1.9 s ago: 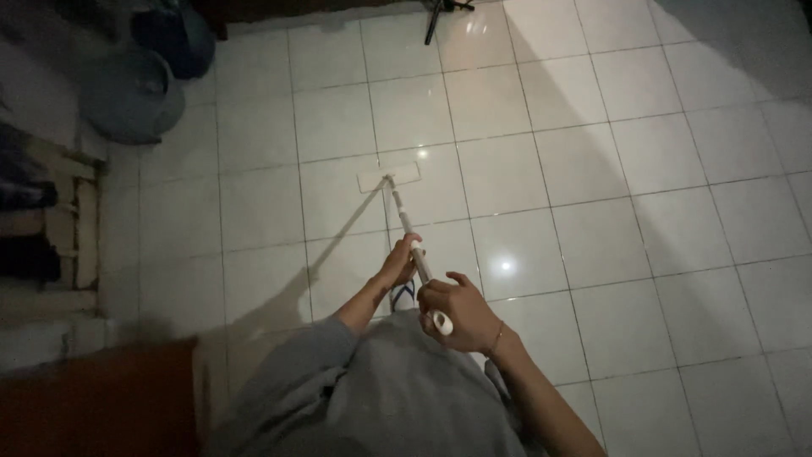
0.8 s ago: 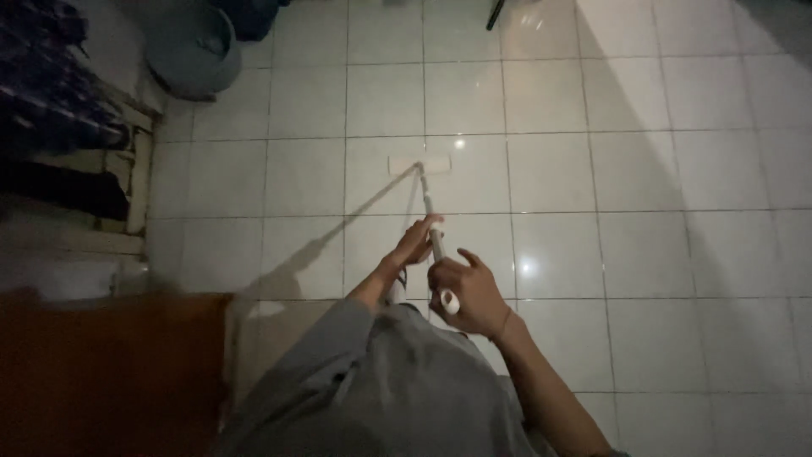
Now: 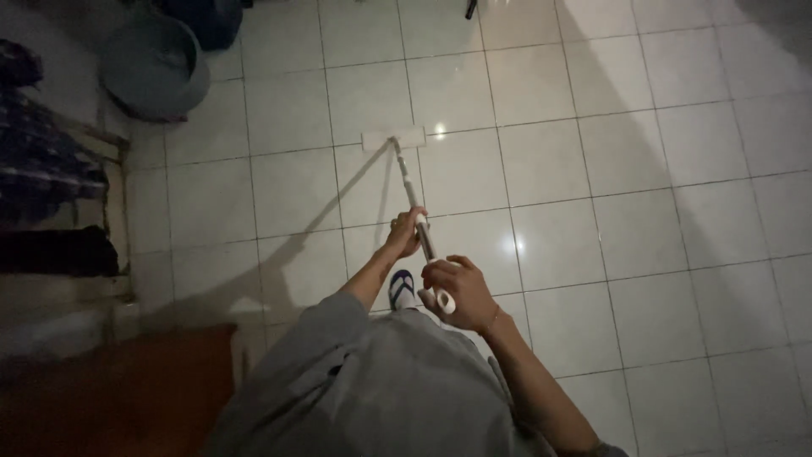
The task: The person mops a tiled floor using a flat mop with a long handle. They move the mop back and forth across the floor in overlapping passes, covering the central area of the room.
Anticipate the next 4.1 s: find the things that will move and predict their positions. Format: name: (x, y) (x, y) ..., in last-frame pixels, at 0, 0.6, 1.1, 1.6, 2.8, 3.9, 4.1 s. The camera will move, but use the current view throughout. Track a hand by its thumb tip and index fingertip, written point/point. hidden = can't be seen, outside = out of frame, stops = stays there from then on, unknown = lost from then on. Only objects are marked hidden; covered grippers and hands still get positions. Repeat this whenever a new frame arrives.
white flat mop with long handle: (411, 196) (415, 293) (409, 299) (383, 215) (396, 349) (348, 230) (350, 240)
left hand: (423, 230)/(425, 213) (430, 309)/(423, 302) (428, 315)/(421, 302) (406, 242)/(398, 229) (419, 356)/(412, 347) (369, 259)/(369, 245) (378, 264)/(373, 252)
right hand: (419, 291)/(429, 290) (445, 428)/(432, 424) (430, 432)/(428, 427) (396, 324)/(397, 322) outside (352, 339)/(349, 335) (359, 355)/(356, 349)

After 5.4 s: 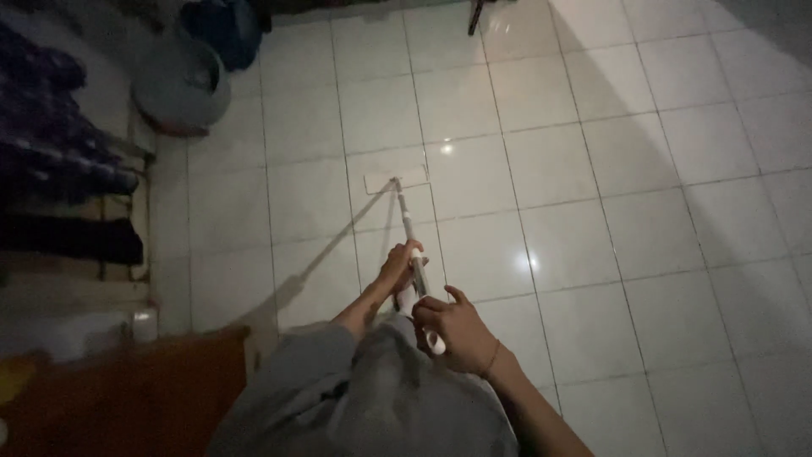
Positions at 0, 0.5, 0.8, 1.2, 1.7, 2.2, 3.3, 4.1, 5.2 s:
white flat mop with long handle: (409, 230) (399, 169) (398, 187) (434, 251) (456, 262) (434, 185) (476, 234) (482, 199) (540, 240)
left hand: (426, 262)/(422, 250) (416, 207)/(413, 195) (416, 228)/(414, 215) (456, 281)/(446, 271) (469, 286)/(460, 276) (450, 223)/(443, 210) (492, 268)/(481, 258) (490, 235)/(483, 224) (539, 275)/(534, 260)
right hand: (430, 337)/(422, 339) (397, 241)/(399, 233) (403, 271)/(406, 262) (462, 363)/(454, 354) (487, 394)/(464, 367) (436, 272)/(435, 265) (483, 357)/(493, 332) (481, 285)/(495, 288) (562, 343)/(576, 352)

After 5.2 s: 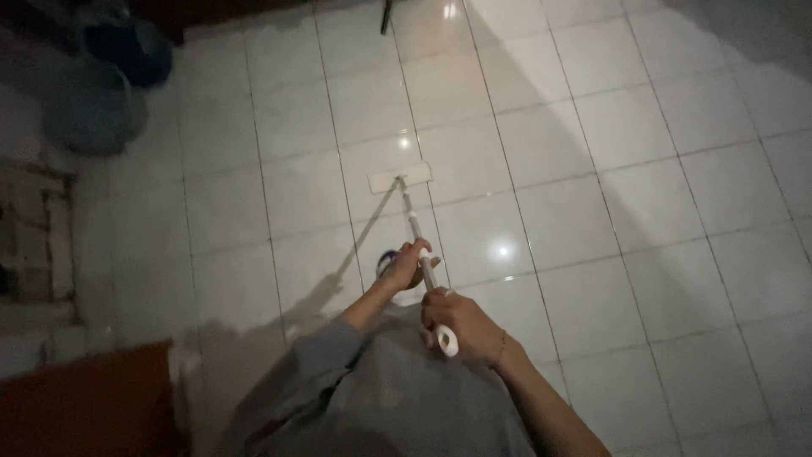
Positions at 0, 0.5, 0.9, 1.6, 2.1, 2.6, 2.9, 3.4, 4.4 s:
white flat mop with long handle: (416, 230) (426, 243) (423, 196) (421, 182) (435, 218) (442, 215) (434, 200) (441, 183) (455, 297)
left hand: (434, 264)/(430, 250) (446, 273)/(440, 264) (433, 241)/(435, 220) (442, 218)/(434, 209) (457, 250)/(449, 243) (465, 244)/(455, 236) (453, 234)/(446, 223) (453, 220)/(452, 203) (472, 315)/(466, 305)
right hand: (417, 327)/(433, 335) (437, 348)/(435, 354) (428, 283)/(433, 287) (429, 274)/(437, 262) (459, 307)/(453, 303) (463, 292)/(459, 295) (452, 279)/(448, 279) (463, 270)/(459, 264) (495, 429)/(485, 424)

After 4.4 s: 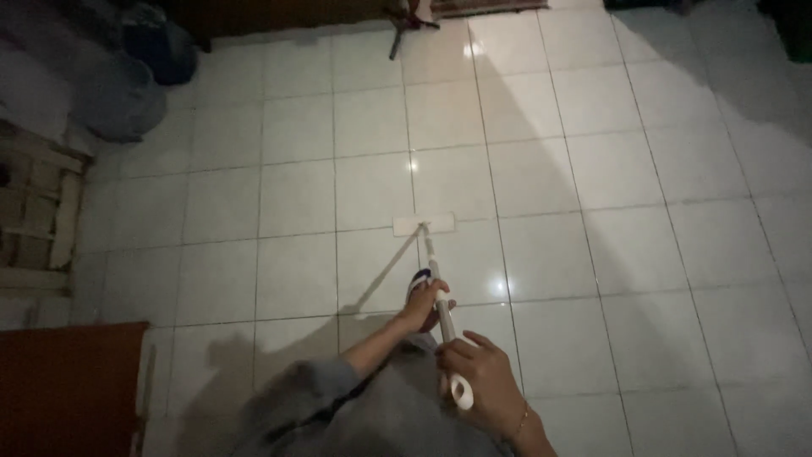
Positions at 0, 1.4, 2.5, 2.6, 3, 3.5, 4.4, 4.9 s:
white flat mop with long handle: (434, 269) (379, 160) (352, 278) (349, 271) (330, 208) (323, 171) (312, 306) (294, 313)
left hand: (452, 300)/(448, 290) (395, 207)/(397, 190) (384, 304)/(377, 298) (382, 298)/(376, 289) (359, 248)/(361, 232) (345, 219)/(349, 203) (356, 326)/(350, 316) (337, 330)/(330, 318)
right hand: (449, 376)/(441, 369) (379, 224)/(375, 226) (341, 392)/(339, 386) (329, 368)/(339, 374) (303, 277)/(311, 281) (293, 233)/(296, 236) (289, 430)/(291, 433) (267, 432)/(263, 422)

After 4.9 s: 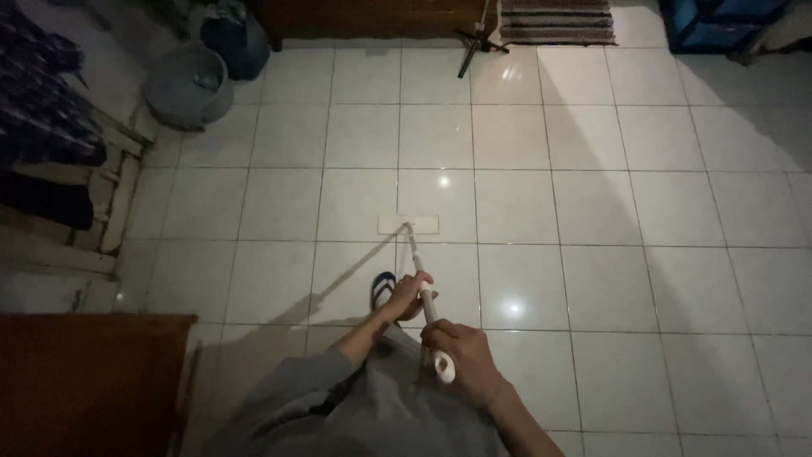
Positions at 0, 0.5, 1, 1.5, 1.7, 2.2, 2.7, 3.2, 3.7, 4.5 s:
white flat mop with long handle: (417, 263) (382, 190) (369, 161) (373, 200) (374, 241) (386, 267) (363, 197) (352, 157) (356, 204) (368, 287)
left hand: (435, 292)/(430, 280) (401, 230)/(399, 217) (389, 202)/(387, 196) (395, 237)/(389, 231) (398, 272)/(390, 266) (409, 295)/(399, 287) (388, 233)/(381, 227) (371, 197)/(368, 190) (378, 238)/(372, 234) (389, 309)/(379, 304)
right hand: (427, 350)/(423, 342) (366, 253)/(373, 253) (361, 224)/(357, 220) (363, 285)/(367, 274) (366, 340)/(369, 325) (388, 376)/(378, 366) (358, 271)/(352, 265) (336, 223)/(330, 213) (348, 276)/(346, 272) (363, 396)/(361, 397)

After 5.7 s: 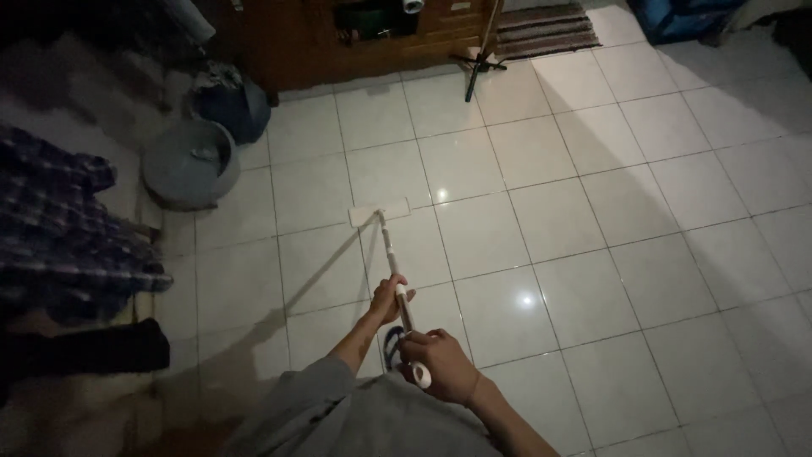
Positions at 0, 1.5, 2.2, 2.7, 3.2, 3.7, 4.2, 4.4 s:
white flat mop with long handle: (392, 263) (424, 287) (418, 273) (482, 359) (495, 360) (450, 243) (461, 252) (484, 275)
left hand: (413, 288)/(403, 287) (443, 307)/(433, 300) (439, 298)/(428, 293) (496, 376)/(483, 366) (506, 372)/(495, 365) (464, 274)/(456, 266) (470, 270)/(468, 270) (495, 302)/(487, 299)
right hand: (415, 370)/(406, 370) (453, 403)/(446, 399) (438, 370)/(443, 370) outside outside (460, 339)/(466, 339) (483, 355)/(486, 347) (511, 393)/(515, 388)

